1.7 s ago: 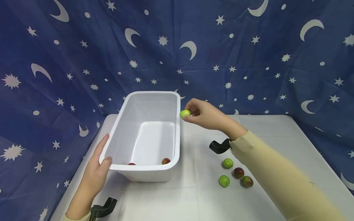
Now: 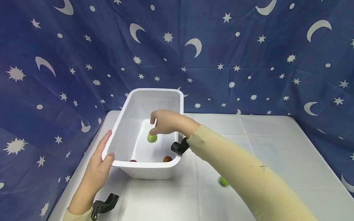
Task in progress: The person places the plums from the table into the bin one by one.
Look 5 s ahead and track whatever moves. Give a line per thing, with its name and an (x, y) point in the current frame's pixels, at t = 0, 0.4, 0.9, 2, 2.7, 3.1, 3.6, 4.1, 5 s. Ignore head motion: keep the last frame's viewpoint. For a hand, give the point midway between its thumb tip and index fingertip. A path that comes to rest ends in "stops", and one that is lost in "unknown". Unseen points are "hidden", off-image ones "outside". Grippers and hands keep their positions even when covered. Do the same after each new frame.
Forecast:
green plum: (152, 138) (159, 160) stops
right hand: (151, 129) (154, 122) (175, 118) (232, 157) (237, 168) (237, 169) (238, 170) (238, 170) (238, 167)

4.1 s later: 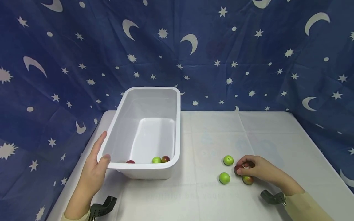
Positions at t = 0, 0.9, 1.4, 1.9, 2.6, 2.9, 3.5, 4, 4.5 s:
dark red plum: (238, 169) (239, 166) (241, 163) (240, 156) (227, 133) (222, 129) (209, 125) (194, 119) (171, 115)
right hand: (236, 168) (237, 165) (238, 162) (237, 155) (225, 134) (220, 129) (207, 124) (190, 118) (169, 116)

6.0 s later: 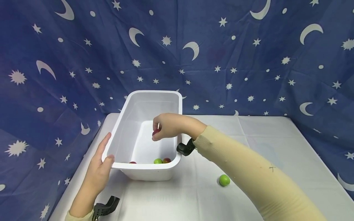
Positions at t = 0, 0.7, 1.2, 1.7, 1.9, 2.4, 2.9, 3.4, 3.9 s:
dark red plum: (156, 133) (167, 120) stops
right hand: (155, 137) (160, 125) (185, 122) (206, 137) (213, 142) (224, 151) (225, 159) (225, 162) (226, 163)

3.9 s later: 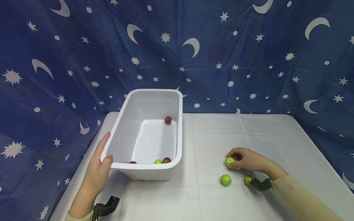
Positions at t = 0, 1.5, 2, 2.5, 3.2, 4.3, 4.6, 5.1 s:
green plum: (230, 162) (222, 145) (215, 137) (205, 129) (195, 119) (172, 119) (166, 118) (159, 126)
right hand: (227, 162) (219, 148) (212, 139) (203, 130) (192, 121) (169, 121) (163, 121) (157, 129)

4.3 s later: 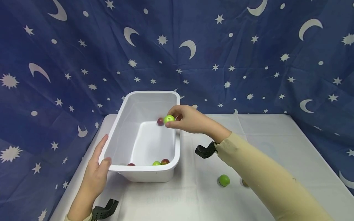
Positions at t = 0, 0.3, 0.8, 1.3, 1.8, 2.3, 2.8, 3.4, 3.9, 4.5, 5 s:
green plum: (169, 120) (163, 120) (156, 127) (155, 130) (150, 122) stops
right hand: (166, 122) (160, 123) (154, 131) (153, 134) (156, 130) (165, 124) (188, 128) (206, 149) (219, 168) (220, 179) (221, 182)

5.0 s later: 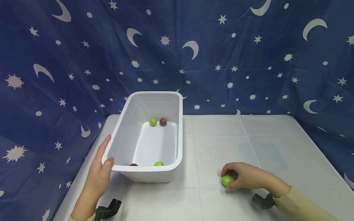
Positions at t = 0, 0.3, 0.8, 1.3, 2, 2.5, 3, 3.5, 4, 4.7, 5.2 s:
green plum: (227, 180) (227, 181) (227, 180) (225, 172) (221, 161) (216, 155) (210, 148) (205, 143) (199, 138) (188, 132) (178, 132)
right hand: (224, 183) (224, 183) (224, 181) (222, 172) (218, 161) (214, 155) (209, 149) (203, 143) (197, 139) (186, 133) (175, 132)

